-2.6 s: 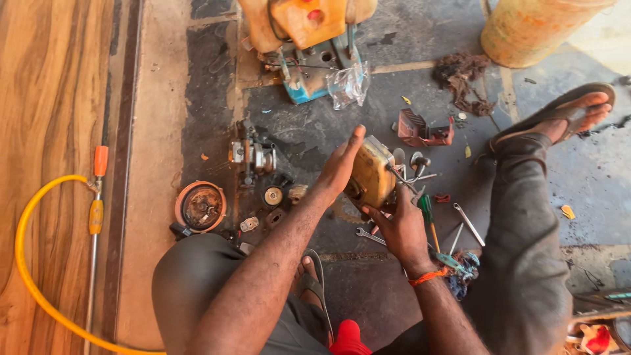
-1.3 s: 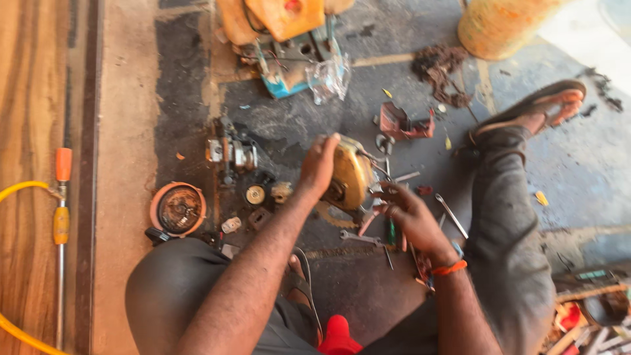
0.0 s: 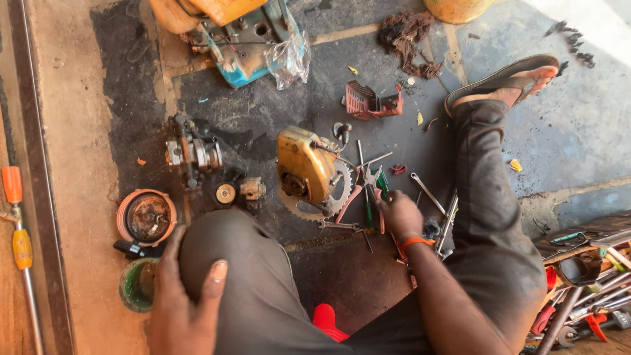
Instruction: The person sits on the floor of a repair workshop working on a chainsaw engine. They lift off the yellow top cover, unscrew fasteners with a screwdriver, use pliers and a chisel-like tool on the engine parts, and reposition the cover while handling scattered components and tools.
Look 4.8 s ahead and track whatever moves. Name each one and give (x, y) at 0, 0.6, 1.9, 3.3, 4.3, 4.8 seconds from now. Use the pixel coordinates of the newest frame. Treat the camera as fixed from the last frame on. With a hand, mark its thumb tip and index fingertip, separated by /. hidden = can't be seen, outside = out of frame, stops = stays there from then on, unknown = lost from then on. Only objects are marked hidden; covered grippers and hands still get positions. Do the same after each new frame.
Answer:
pliers with orange-pink handles: (365, 192) (445, 160) (599, 190) (498, 152) (492, 150) (476, 147)
long screwdriver with translucent green handle: (369, 209) (369, 209) (517, 221) (492, 155) (490, 157) (486, 160)
left hand: (226, 260)/(177, 223) (192, 274)/(137, 253) (492, 254)/(479, 232) (446, 145)/(433, 138) (441, 149)/(429, 142) (438, 151)/(426, 147)
right hand: (381, 196)/(392, 194) (439, 173)/(438, 160) (533, 227)/(546, 222) (456, 167)/(477, 140) (449, 174)/(477, 148) (433, 175)/(459, 150)

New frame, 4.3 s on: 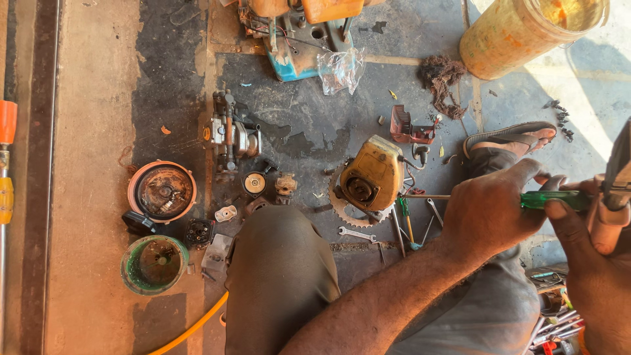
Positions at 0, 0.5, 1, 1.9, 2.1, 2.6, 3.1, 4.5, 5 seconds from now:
pliers with orange-pink handles: (613, 200) (615, 197) (608, 197) (612, 194) (610, 195) (614, 199) (611, 194) (586, 228) (585, 251)
left hand: (561, 190)/(539, 181) (560, 191)/(538, 185) (555, 195)/(534, 188) (556, 192)/(536, 185) (552, 197)/(535, 185) (556, 199)/(537, 189) (555, 195)/(533, 186) (546, 196)/(517, 196) (551, 199)/(515, 203)
right hand: (559, 210)/(577, 195) (555, 210)/(575, 194) (554, 212)/(571, 198) (555, 206)/(566, 194) (556, 209)/(579, 193) (559, 211)/(575, 203) (556, 210)/(575, 196) (561, 256)/(579, 268) (556, 266)/(576, 275)

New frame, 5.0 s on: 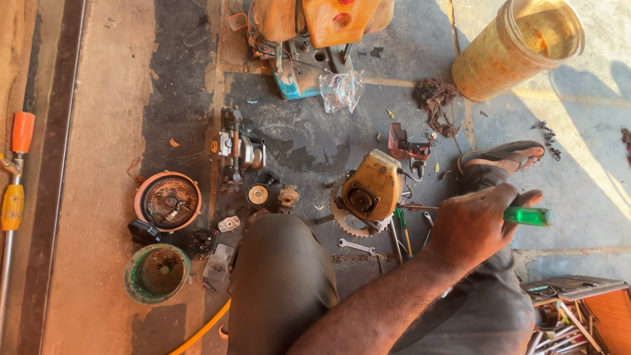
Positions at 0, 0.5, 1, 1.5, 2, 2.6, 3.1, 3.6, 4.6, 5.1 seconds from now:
pliers with orange-pink handles: (570, 261) (571, 282) (571, 303) (574, 307) (576, 309) (575, 309) (573, 309) (591, 307) (553, 267) (527, 276)
long screwdriver with translucent green handle: (519, 215) (526, 238) (528, 236) (529, 242) (532, 244) (530, 244) (531, 243) (530, 240) (529, 236) (520, 230)
left hand: (533, 208)/(501, 212) (547, 236)/(514, 233) (547, 227)/(512, 228) (546, 233)/(513, 231) (553, 234)/(517, 234) (551, 233)/(518, 233) (551, 236)/(516, 234) (538, 237)/(519, 228) (520, 234)/(522, 219) (535, 219)/(506, 223)
right hand: (544, 275)/(562, 284) (541, 289)/(563, 295) (520, 318)/(542, 324) (525, 320)/(545, 326) (528, 319)/(549, 325) (528, 320)/(548, 325) (525, 321)/(545, 326) (543, 297)/(576, 303) (525, 280)/(550, 291) (508, 294)/(531, 299)

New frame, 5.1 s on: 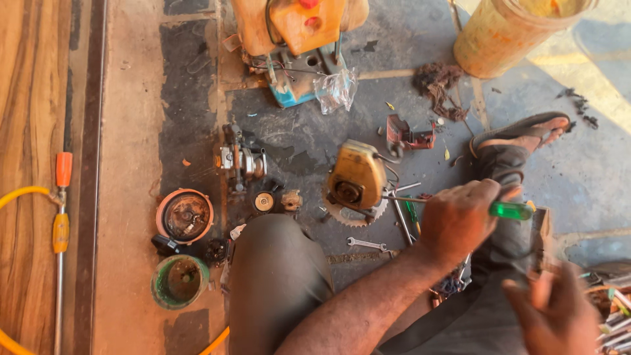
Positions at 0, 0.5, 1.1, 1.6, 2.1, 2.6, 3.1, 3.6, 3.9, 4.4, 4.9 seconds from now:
pliers with orange-pink handles: (539, 261) (538, 272) (501, 264) (505, 261) (510, 260) (540, 253) (561, 174) (556, 174) (555, 170) (570, 188) (582, 203)
long screwdriver with translucent green handle: (503, 210) (471, 165) (510, 197) (506, 188) (506, 189) (502, 186) (494, 185) (491, 180) (490, 179) (488, 177) (489, 174)
left hand: (517, 196)/(488, 204) (497, 152)/(473, 163) (529, 190)/(494, 192) (524, 183)/(491, 184) (529, 181)/(491, 185) (523, 180)/(489, 181) (511, 175)/(488, 178) (512, 166)/(485, 176) (510, 167)/(483, 173) (500, 168)/(477, 159) (499, 169)/(479, 151)
right hand: (520, 283)/(546, 287) (494, 293)/(512, 288) (472, 278)/(480, 280) (474, 278)/(484, 281) (479, 278)/(489, 279) (507, 269)/(507, 259) (499, 187)/(527, 179) (497, 182)/(518, 177) (496, 181)/(517, 182) (563, 212)/(577, 223) (540, 224)/(577, 224)

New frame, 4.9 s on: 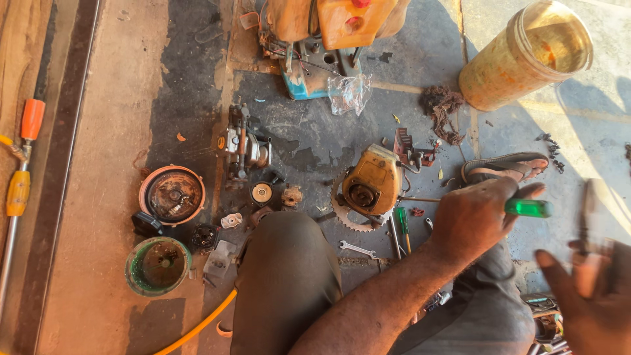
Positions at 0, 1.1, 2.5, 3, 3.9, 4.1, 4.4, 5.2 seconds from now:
pliers with orange-pink handles: (588, 245) (592, 234) (534, 271) (538, 273) (604, 255) (607, 250) (596, 247) (590, 211)
long screwdriver with translucent green handle: (519, 207) (511, 200) (523, 216) (516, 206) (517, 206) (516, 206) (516, 206) (513, 191)
left hand: (529, 205)/(513, 185) (516, 199)/(506, 181) (543, 203)/(511, 205) (527, 197)/(517, 174) (521, 209)/(524, 171) (519, 210)/(520, 174) (520, 207)/(522, 170) (517, 187)/(504, 173)
right hand: (549, 258)/(579, 263) (544, 255)/(571, 255) (493, 290)/(510, 290) (496, 291)/(514, 292) (547, 258)/(572, 265) (546, 250)/(573, 258) (536, 254)/(559, 264) (532, 231)/(565, 235)

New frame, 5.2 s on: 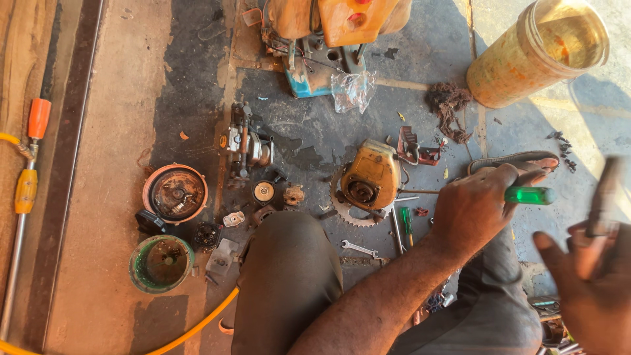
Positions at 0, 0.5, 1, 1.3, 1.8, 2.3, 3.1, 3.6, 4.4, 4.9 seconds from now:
small engine with yellow cover: (372, 177) (372, 177) (372, 177) (372, 177) (383, 175) (379, 173) (360, 160) (389, 181) (397, 183) (398, 184)
pliers with orange-pink handles: (597, 222) (557, 248) (532, 264) (469, 251) (404, 238) (386, 246) (387, 252) stops
long screwdriver with translucent green handle: (519, 195) (523, 202) (519, 225) (429, 205) (389, 227) stops
screwdriver with teal handle: hidden hidden (423, 268) (423, 268) (423, 268) (423, 268) (435, 254) (443, 244) (472, 197) (444, 192)
left hand: (522, 193)/(509, 179) (538, 194)/(520, 182) (540, 226)/(514, 226) (461, 200)/(450, 219) (408, 206)/(354, 178) (400, 199)/(346, 161) (389, 179)/(330, 146) (395, 220)/(390, 153) (398, 222)/(403, 161) (400, 224)/(404, 162)
right hand: (537, 239)/(571, 244) (537, 256)/(564, 254) (500, 281)/(504, 276) (447, 269)/(439, 263) (384, 250)/(397, 251) (390, 254)/(397, 254) (406, 265)/(416, 254) (436, 244)/(441, 245) (463, 200)/(469, 198) (436, 195)/(449, 187)

